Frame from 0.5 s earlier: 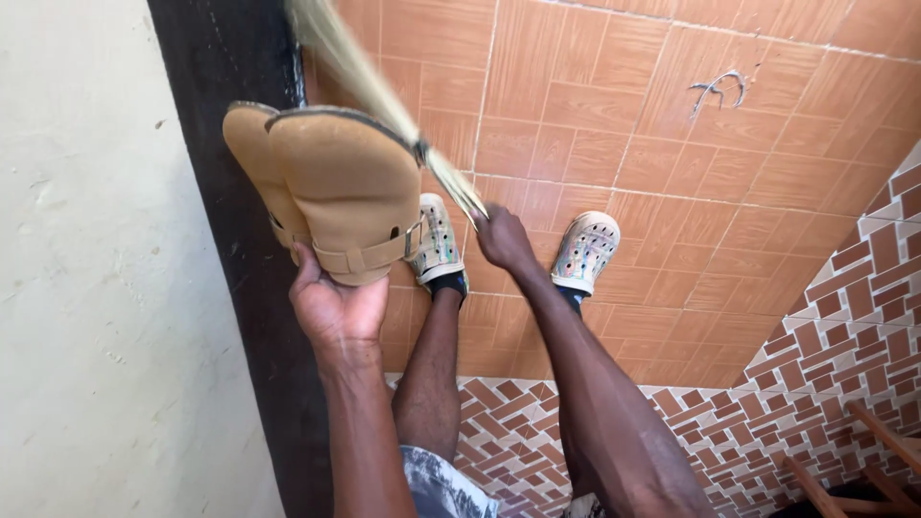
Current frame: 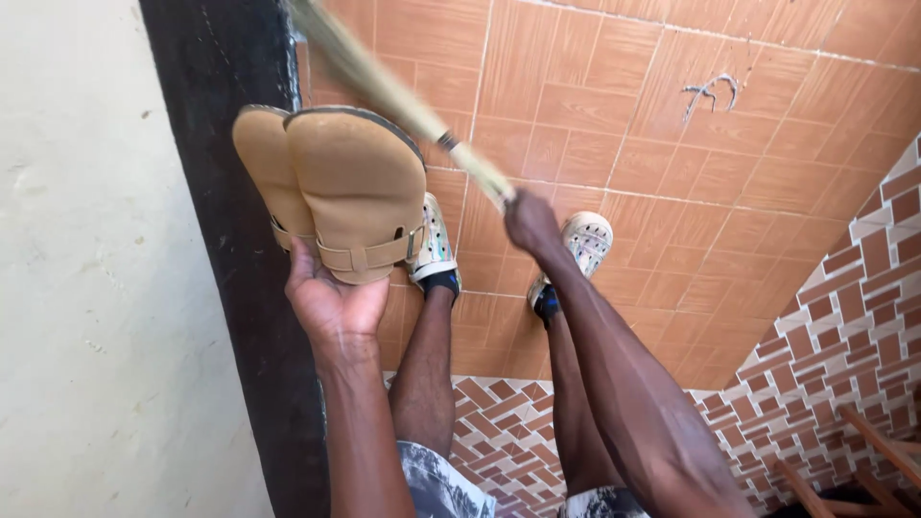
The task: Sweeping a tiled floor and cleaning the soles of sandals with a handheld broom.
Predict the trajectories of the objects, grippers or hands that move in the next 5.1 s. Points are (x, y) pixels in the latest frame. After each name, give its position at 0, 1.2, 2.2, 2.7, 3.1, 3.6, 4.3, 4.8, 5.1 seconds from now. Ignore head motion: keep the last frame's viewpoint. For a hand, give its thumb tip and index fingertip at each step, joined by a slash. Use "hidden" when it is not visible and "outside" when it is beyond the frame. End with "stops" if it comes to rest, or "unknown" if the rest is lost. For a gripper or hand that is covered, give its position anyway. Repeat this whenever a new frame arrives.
pair of tan clog sandals: (335, 190) (334, 184) (344, 185) (345, 180) (337, 188) (334, 187) (335, 202) (317, 211) (335, 251)
handheld straw broom: (448, 142) (454, 70) (366, 65) (378, 71) (373, 110) (376, 106) (417, 121) (370, 102) (399, 106)
left hand: (291, 238)/(320, 202) (291, 231)/(317, 196) (282, 234)/(318, 201) (284, 230)/(320, 196) (279, 239)/(313, 205) (274, 243)/(311, 208) (283, 253)/(313, 217) (273, 269)/(302, 235) (297, 298)/(318, 268)
right hand: (516, 194)/(519, 197) (463, 158)/(468, 177) (425, 153)/(418, 176) (435, 153)/(432, 176) (435, 173)/(430, 198) (448, 213)/(451, 234) (448, 191)/(449, 211) (433, 175)/(442, 187) (441, 182)/(448, 194)

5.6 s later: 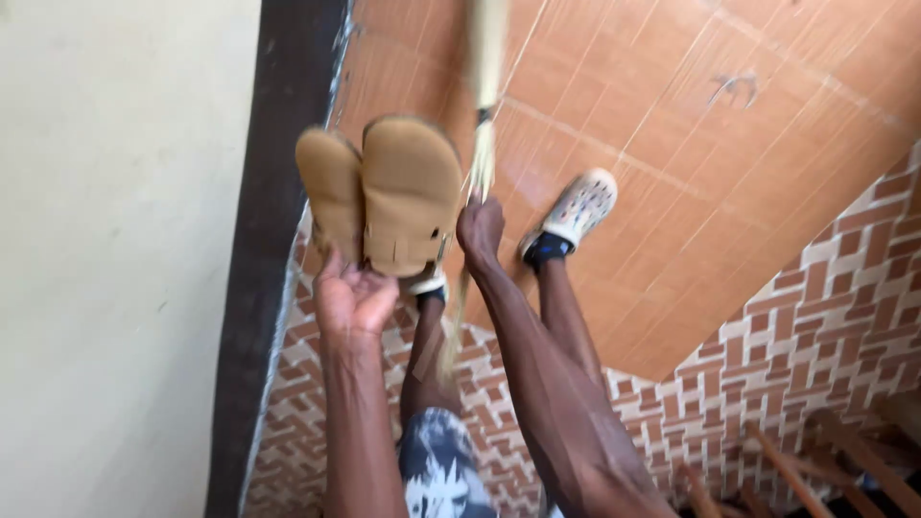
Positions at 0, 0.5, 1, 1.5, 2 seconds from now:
pair of tan clog sandals: (378, 199) (376, 248) (379, 285) (309, 308) (304, 342)
handheld straw broom: (485, 115) (414, 126) (440, 181) (463, 170) (438, 113)
left hand: (328, 245)/(354, 231) (324, 277)/(350, 263) (325, 301)/(352, 281) (272, 333)/(317, 309) (259, 365)/(315, 334)
right hand: (463, 186)/(460, 211) (436, 208)/(434, 209) (428, 255)/(420, 260) (427, 242)/(425, 247) (460, 169)/(450, 191)

